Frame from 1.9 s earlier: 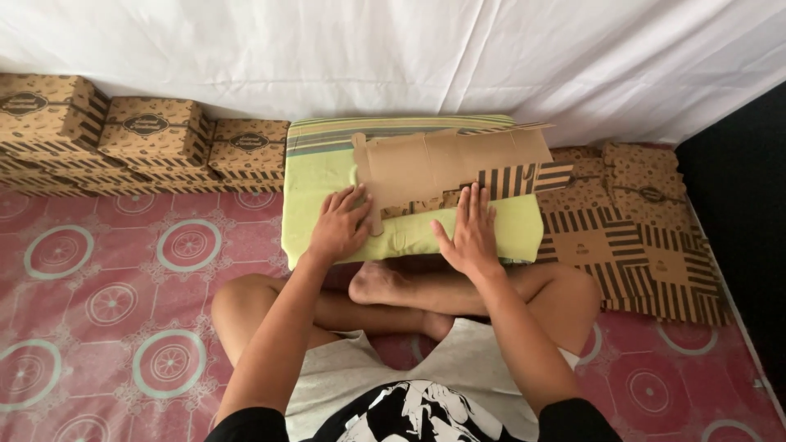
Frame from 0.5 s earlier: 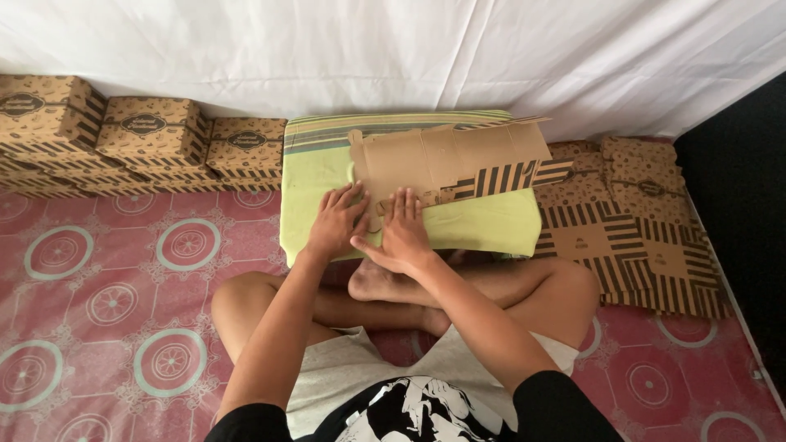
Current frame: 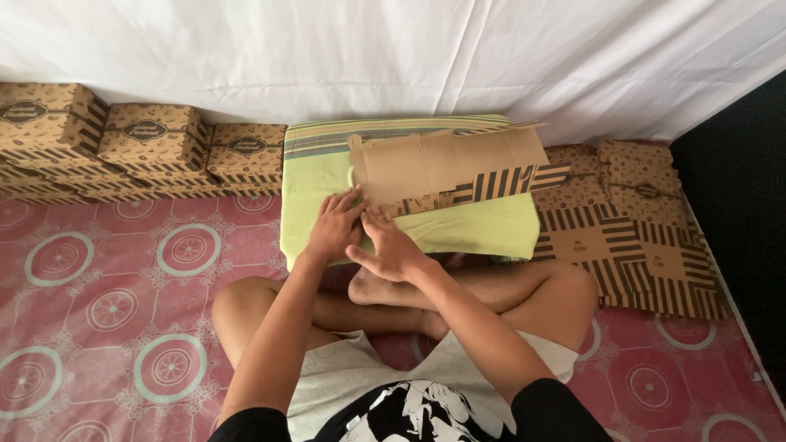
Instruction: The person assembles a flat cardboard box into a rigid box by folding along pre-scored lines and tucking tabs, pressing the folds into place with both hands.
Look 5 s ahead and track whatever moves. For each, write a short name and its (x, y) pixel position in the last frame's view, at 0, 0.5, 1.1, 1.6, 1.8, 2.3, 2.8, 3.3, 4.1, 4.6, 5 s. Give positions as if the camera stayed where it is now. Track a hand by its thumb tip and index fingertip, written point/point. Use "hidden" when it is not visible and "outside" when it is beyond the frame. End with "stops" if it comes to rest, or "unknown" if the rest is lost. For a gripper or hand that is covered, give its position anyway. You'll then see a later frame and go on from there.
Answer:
left hand: (363, 221)/(368, 200) (367, 223)/(368, 200) (367, 222)/(368, 200) (365, 221)/(369, 200) (364, 224)/(371, 202) (365, 224)/(369, 201) (363, 221)/(368, 200) (363, 222)/(367, 201) (362, 222)/(368, 200) (362, 221)/(368, 201) (376, 232)/(371, 203)
right hand: (345, 252)/(364, 215) (411, 219)/(444, 188) (359, 244)/(406, 200) (337, 265)/(370, 210) (368, 260)/(362, 209) (405, 226)/(446, 190) (369, 242)/(415, 198) (361, 259)/(397, 205) (350, 266)/(380, 211) (345, 265)/(365, 215) (478, 206)/(497, 188)

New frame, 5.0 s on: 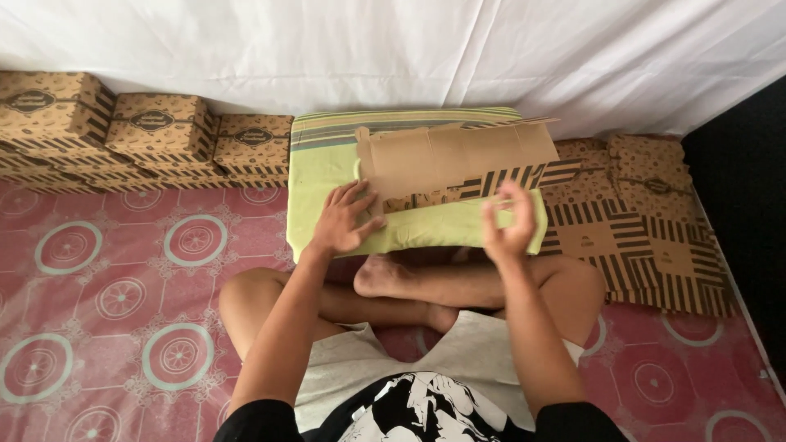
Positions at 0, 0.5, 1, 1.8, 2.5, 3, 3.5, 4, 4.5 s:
brown printed cardboard box blank: (457, 163) (450, 166) (402, 226) (409, 236) (412, 256) (412, 260) (413, 269) (421, 279) (447, 291)
left hand: (381, 224)/(376, 196) (356, 209)/(358, 199) (354, 187)/(332, 175) (367, 219)/(355, 170) (366, 250)/(366, 200) (360, 220)/(358, 204) (369, 240)/(360, 225) (387, 236)/(387, 219) (447, 244)/(462, 243)
right hand: (484, 199)/(504, 180) (553, 189)/(566, 189) (404, 340)/(408, 325) (462, 196)/(472, 176) (475, 218)/(476, 204) (473, 218)/(477, 205) (477, 226)/(473, 222) (460, 243)/(486, 215) (443, 251)/(465, 226)

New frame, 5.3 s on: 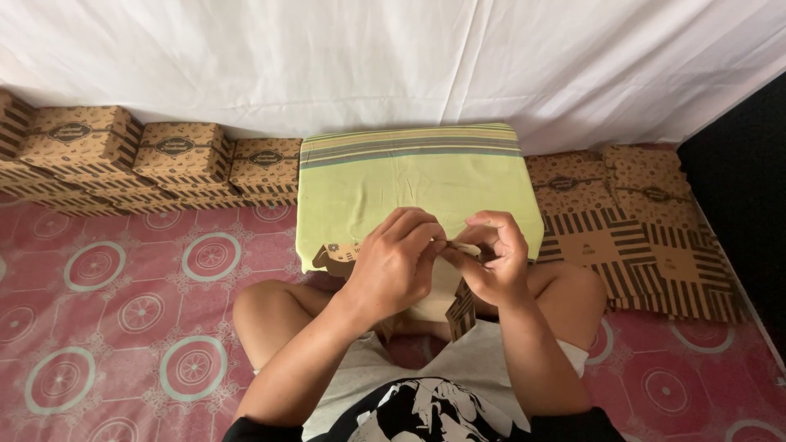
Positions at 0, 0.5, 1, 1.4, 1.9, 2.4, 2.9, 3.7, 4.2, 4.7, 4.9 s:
left hand: (439, 238)/(439, 242) (444, 238)/(442, 240) (435, 241)/(437, 246) (427, 240)/(427, 245) (416, 237)/(415, 241) (405, 232)/(402, 236) (386, 224)/(381, 231) (385, 225)/(378, 218) (444, 239)/(447, 242) stops
right hand: (444, 251)/(467, 224) (443, 254)/(471, 225) (443, 253)/(472, 225) (453, 251)/(483, 222) (459, 248)/(491, 221) (467, 243)/(502, 216) (478, 239)/(515, 211) (473, 240)/(510, 213) (444, 253)/(477, 222) (441, 252)/(472, 222) (447, 252)/(481, 220)

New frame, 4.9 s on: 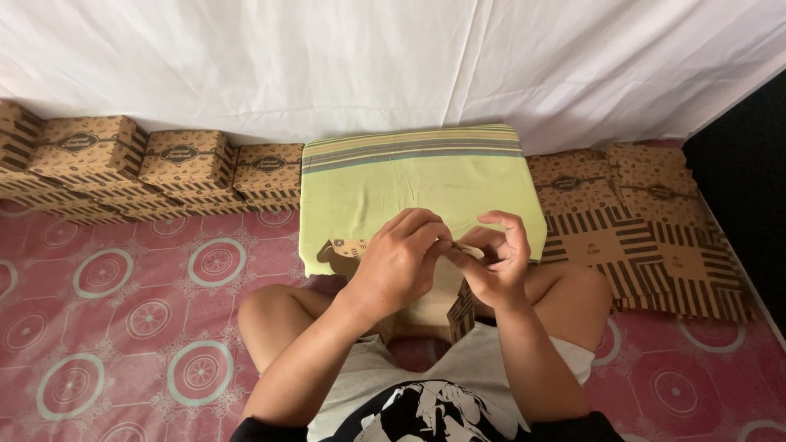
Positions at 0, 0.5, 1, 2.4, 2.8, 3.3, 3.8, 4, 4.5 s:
brown printed cardboard box blank: (440, 296) (439, 290) (434, 285) (437, 272) (435, 268) (414, 267) (410, 276) (411, 273) (413, 269)
left hand: (443, 241)/(444, 243) (439, 237)/(435, 242) (418, 231)/(417, 240) (379, 216)/(380, 225) (377, 217)/(378, 220) (407, 234)/(374, 199) (405, 240)/(386, 210) stops
right hand: (448, 253)/(481, 220) (456, 251)/(493, 219) (466, 247)/(502, 216) (486, 239)/(527, 208) (490, 234)/(530, 205) (450, 226)/(455, 210) (416, 224)/(420, 227) (423, 223)/(427, 228) (430, 221)/(434, 228)

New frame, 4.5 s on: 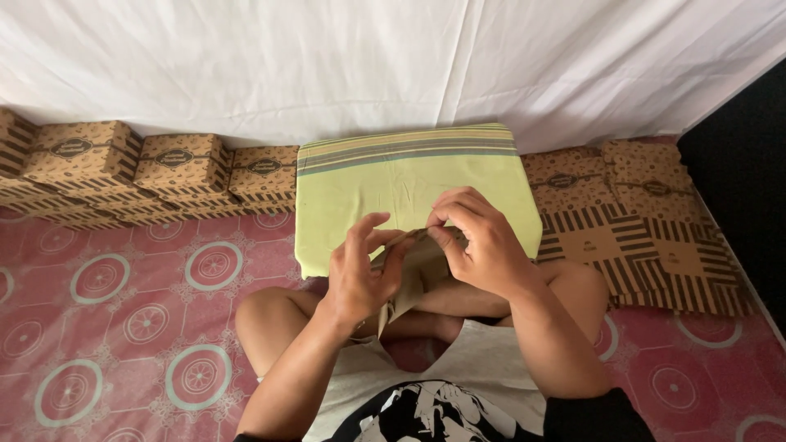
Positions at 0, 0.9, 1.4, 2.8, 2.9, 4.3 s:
brown printed cardboard box blank: (413, 273) (404, 270) (394, 262) (391, 259) (390, 258) (407, 276)
left hand: (404, 241)/(385, 216) (387, 239)/(362, 214) (371, 233)/(341, 208) (360, 225)/(325, 200) (360, 225)/(325, 202) (400, 240)/(381, 213)
right hand: (430, 224)/(434, 231) (442, 226)/(446, 230) (451, 221)/(457, 228) (472, 216)/(474, 221) (472, 215)/(475, 219) (413, 225)/(419, 229)

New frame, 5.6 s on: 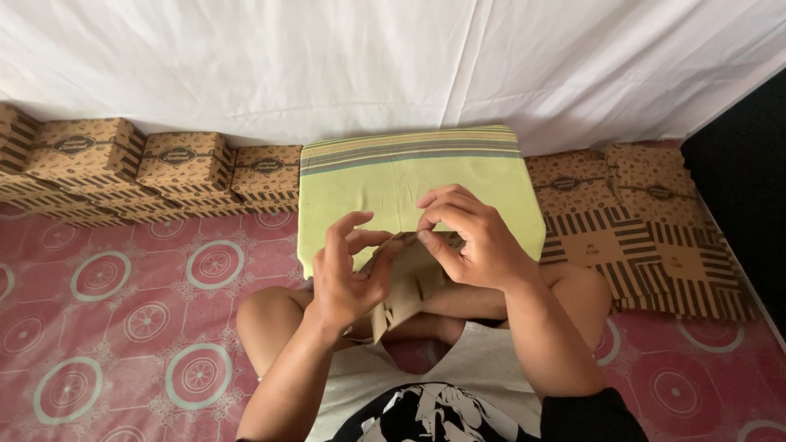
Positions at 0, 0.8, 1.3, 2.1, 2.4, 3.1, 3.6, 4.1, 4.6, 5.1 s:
brown printed cardboard box blank: (404, 277) (392, 263) (388, 254) (387, 198) (386, 209) (387, 205) (400, 198) (401, 187) (401, 186) (401, 179)
left hand: (390, 243)/(367, 214) (369, 231)/(331, 206) (357, 222)/(321, 197) (338, 115)/(289, 100) (359, 257)/(324, 217) (374, 282)/(381, 274) (376, 254)/(387, 250) (381, 244)/(395, 230) (379, 245)/(394, 232) (375, 243)/(394, 223)
right hand: (421, 227)/(422, 234) (448, 215)/(451, 221) (465, 209)/(469, 215) (482, 233)/(482, 225) (462, 294)/(475, 280) (439, 278)/(433, 268) (438, 261)/(440, 251) (438, 239)/(441, 242) (433, 247)/(434, 239) (434, 244)/(428, 242)

